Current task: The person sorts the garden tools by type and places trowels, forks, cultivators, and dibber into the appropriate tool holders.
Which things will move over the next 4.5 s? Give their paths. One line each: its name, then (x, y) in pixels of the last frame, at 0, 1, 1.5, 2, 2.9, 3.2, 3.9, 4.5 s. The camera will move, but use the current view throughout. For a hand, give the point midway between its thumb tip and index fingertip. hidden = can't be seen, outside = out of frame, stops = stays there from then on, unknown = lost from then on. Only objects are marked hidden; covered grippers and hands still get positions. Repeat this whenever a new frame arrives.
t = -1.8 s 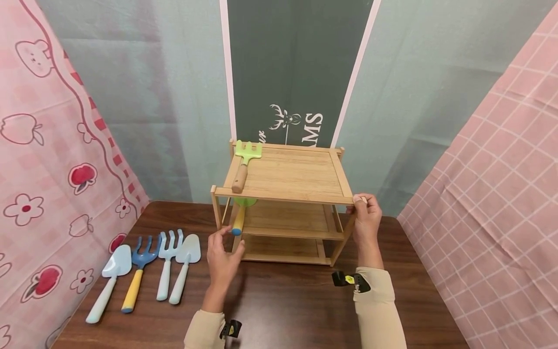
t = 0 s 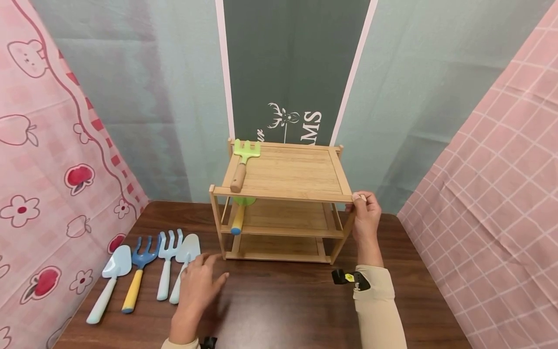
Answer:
left hand: (227, 268) (205, 280) (197, 283) (185, 285) (187, 291) (185, 292) (179, 283) (178, 283)

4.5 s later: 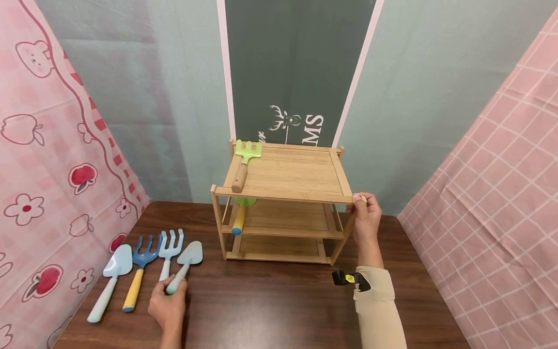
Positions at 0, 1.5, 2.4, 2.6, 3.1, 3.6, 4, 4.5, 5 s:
light blue trowel: (187, 265) (184, 252) (201, 255) (202, 255) (207, 254) (222, 252) (232, 249) (247, 246) (253, 238)
left hand: (178, 282) (175, 281) (199, 290) (201, 291) (207, 295) (221, 291) (231, 287) (245, 280) (252, 266)

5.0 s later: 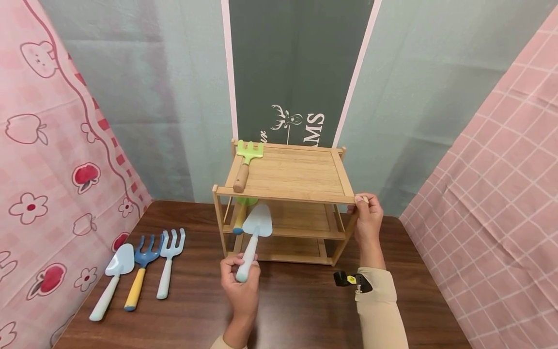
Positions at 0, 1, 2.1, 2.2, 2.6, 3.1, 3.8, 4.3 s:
light blue trowel: (255, 238) (267, 225) (272, 218) (272, 217) (274, 217) (277, 216) stops
left hand: (253, 266) (269, 247) (276, 233) (276, 232) (280, 229) (285, 229) (291, 230) (291, 229)

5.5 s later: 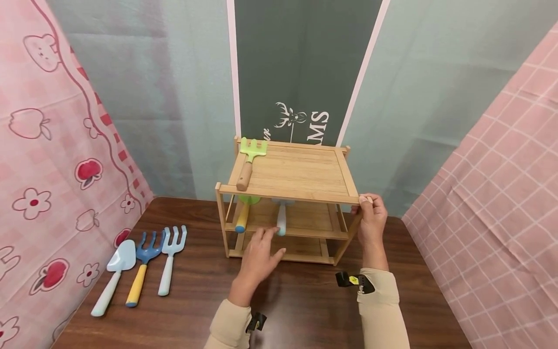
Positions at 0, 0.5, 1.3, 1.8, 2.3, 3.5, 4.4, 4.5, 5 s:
left hand: (287, 241) (284, 255) (262, 270) (245, 275) (228, 279) (194, 274) (168, 274) stops

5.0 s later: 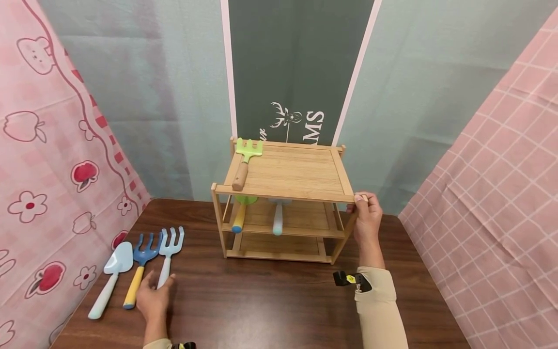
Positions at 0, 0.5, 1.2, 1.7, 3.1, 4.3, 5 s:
light blue garden fork: (167, 258) (167, 258) (166, 259) (164, 257) (167, 250) (165, 236) (170, 227)
left hand: (162, 278) (164, 285) (160, 286) (158, 278) (159, 273) (158, 261) (165, 254)

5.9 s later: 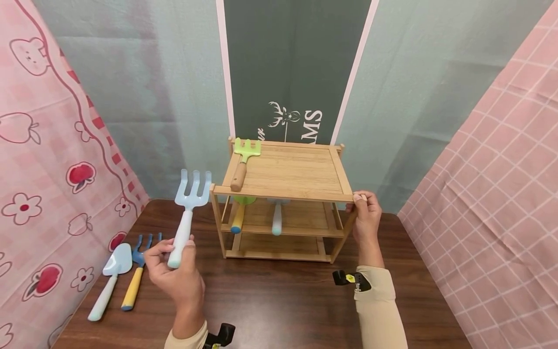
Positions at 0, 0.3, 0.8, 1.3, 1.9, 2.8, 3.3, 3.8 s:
light blue garden fork: (187, 213) (189, 207) (195, 199) (210, 195) (231, 190) (263, 185) (268, 177) (275, 168)
left hand: (185, 247) (187, 241) (194, 233) (209, 230) (229, 227) (263, 216) (272, 201) (280, 189)

